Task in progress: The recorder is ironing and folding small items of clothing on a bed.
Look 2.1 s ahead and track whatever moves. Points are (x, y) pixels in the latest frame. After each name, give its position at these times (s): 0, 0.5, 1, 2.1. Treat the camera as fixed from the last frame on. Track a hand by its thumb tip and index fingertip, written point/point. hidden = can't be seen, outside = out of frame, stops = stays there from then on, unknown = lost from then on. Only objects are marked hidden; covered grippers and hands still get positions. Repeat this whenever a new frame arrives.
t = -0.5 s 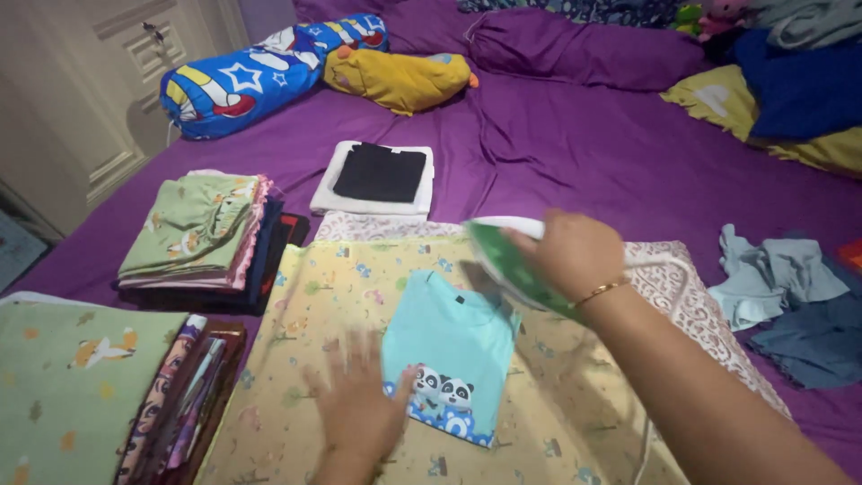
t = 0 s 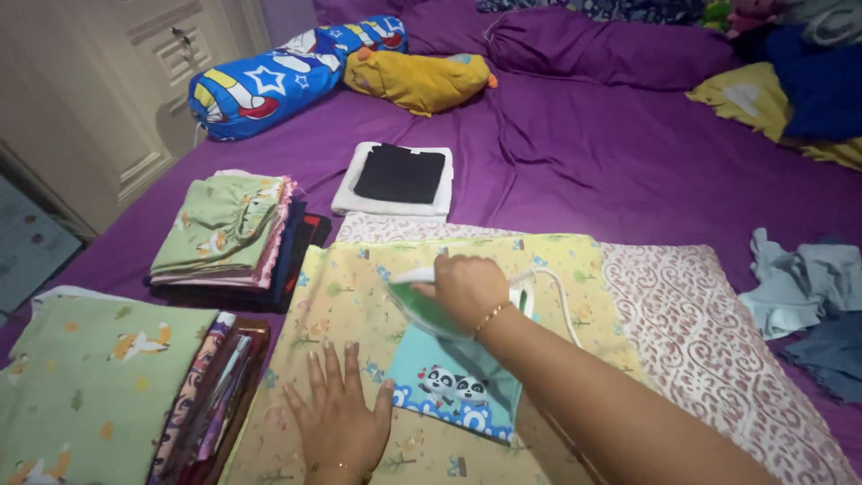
green and white iron: (451, 304) (504, 349) (566, 312) (594, 303)
left hand: (387, 382)/(347, 340) (388, 381)/(347, 337) (388, 384)/(347, 339) (419, 317)/(427, 313)
right hand: (413, 290)/(447, 275) (473, 329)/(513, 318) (539, 291)/(580, 287) (492, 353)/(487, 355)

